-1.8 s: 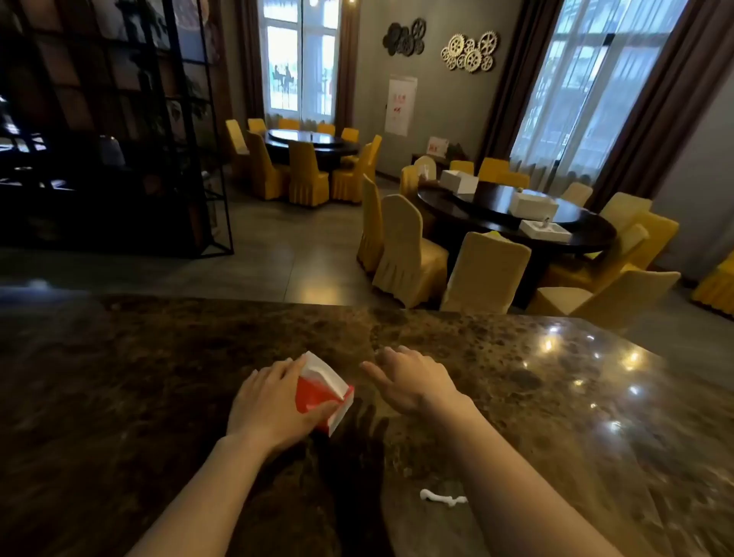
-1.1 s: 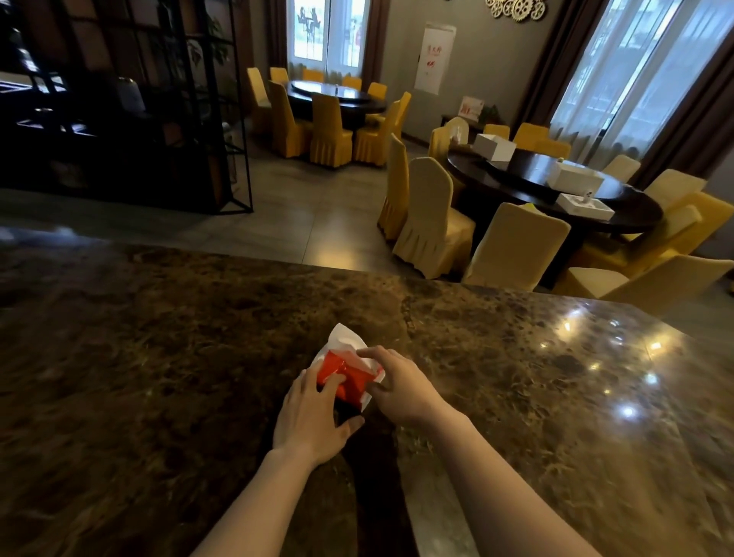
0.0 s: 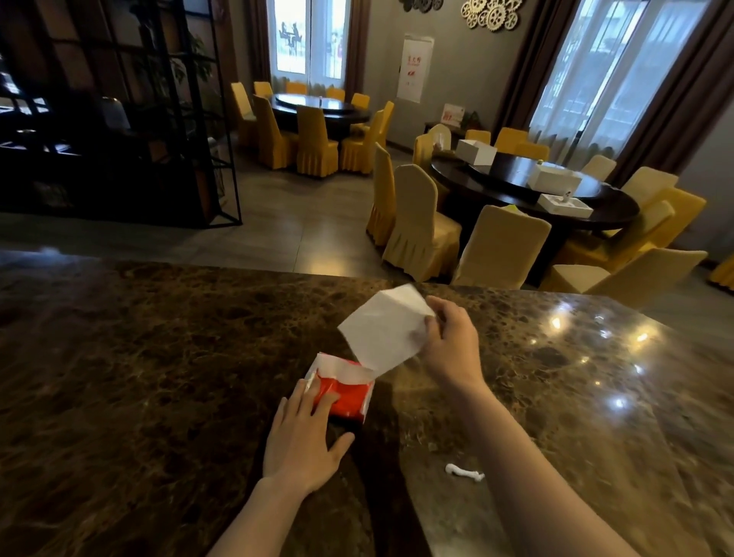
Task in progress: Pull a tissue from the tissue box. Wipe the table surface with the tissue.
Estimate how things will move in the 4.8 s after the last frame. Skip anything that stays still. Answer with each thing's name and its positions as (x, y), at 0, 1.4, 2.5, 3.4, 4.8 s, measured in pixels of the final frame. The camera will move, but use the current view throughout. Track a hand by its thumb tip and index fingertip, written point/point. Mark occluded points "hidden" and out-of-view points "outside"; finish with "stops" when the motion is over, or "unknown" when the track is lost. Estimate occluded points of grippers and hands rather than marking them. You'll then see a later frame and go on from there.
white paper tissue: (385, 328) (483, 469) (508, 467) (534, 458) (546, 465)
left hand: (356, 427)/(334, 381) (440, 507)/(409, 438) (440, 509)/(409, 438) (442, 509)/(410, 436) (441, 510)/(397, 433)
right hand: (428, 314)/(430, 295) (458, 480)/(490, 447) (480, 487)/(470, 448) (532, 487)/(533, 453) (510, 473)/(516, 440)

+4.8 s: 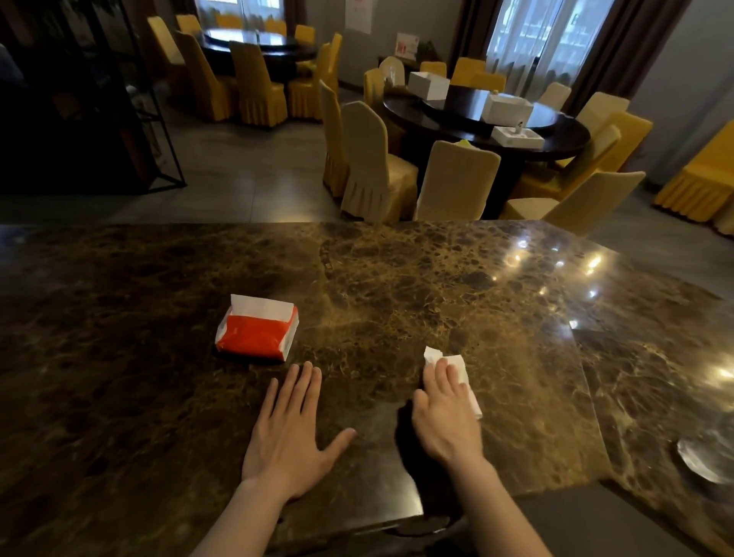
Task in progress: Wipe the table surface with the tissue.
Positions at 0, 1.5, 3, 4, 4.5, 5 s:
white paper tissue: (452, 374) (427, 361) (428, 369) (432, 368) (412, 386) (381, 373)
right hand: (424, 387)/(433, 357) (436, 380)/(427, 362) (436, 377)/(432, 360) (440, 381)/(428, 371) (420, 395)/(418, 392) (388, 384)/(372, 369)

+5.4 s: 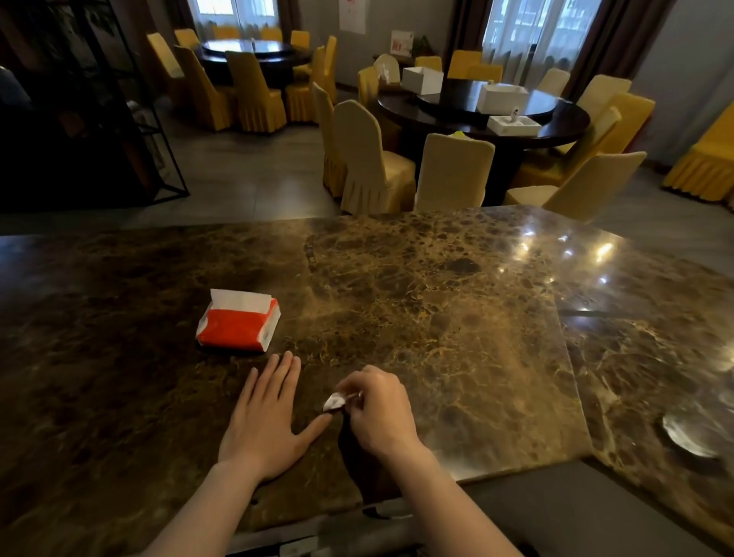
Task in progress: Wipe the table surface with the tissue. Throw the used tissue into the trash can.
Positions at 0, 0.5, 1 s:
white paper tissue: (336, 402) (298, 491) outside
left hand: (327, 410)/(293, 353) (306, 407)/(274, 350) (275, 438)/(251, 379)
right hand: (352, 399)/(333, 387) (309, 491)/(296, 480) outside

